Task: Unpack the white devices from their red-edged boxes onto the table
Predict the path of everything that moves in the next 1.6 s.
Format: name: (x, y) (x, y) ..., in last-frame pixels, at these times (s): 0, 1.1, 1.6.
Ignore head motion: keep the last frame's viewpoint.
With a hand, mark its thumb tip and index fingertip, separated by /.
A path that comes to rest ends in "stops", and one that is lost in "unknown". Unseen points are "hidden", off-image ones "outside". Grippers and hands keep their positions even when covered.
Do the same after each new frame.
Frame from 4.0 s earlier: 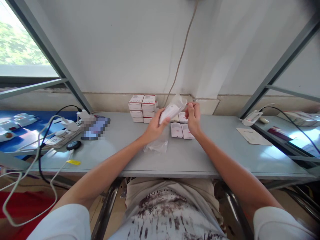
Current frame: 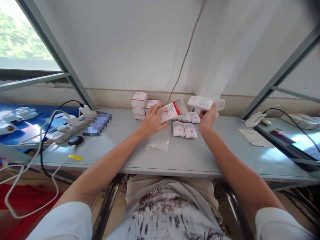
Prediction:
left hand: (165, 120)/(168, 111) (170, 121)/(165, 101) (173, 119)/(165, 101)
right hand: (214, 104)/(209, 107) (189, 106)/(180, 109) (182, 109)/(188, 104)

